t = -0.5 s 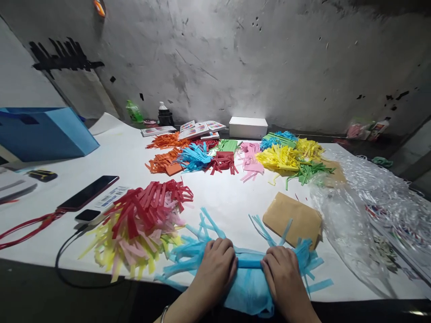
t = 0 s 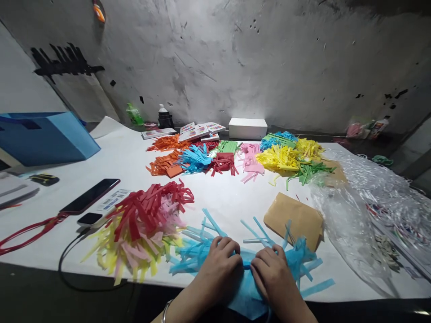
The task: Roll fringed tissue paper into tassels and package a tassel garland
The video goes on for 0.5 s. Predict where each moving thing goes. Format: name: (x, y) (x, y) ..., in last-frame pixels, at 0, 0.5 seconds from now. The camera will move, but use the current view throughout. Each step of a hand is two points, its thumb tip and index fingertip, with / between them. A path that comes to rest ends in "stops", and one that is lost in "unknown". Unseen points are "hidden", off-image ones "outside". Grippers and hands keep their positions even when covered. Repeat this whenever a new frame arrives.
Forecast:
right hand: (251, 261)/(251, 271) (272, 273)/(261, 274)

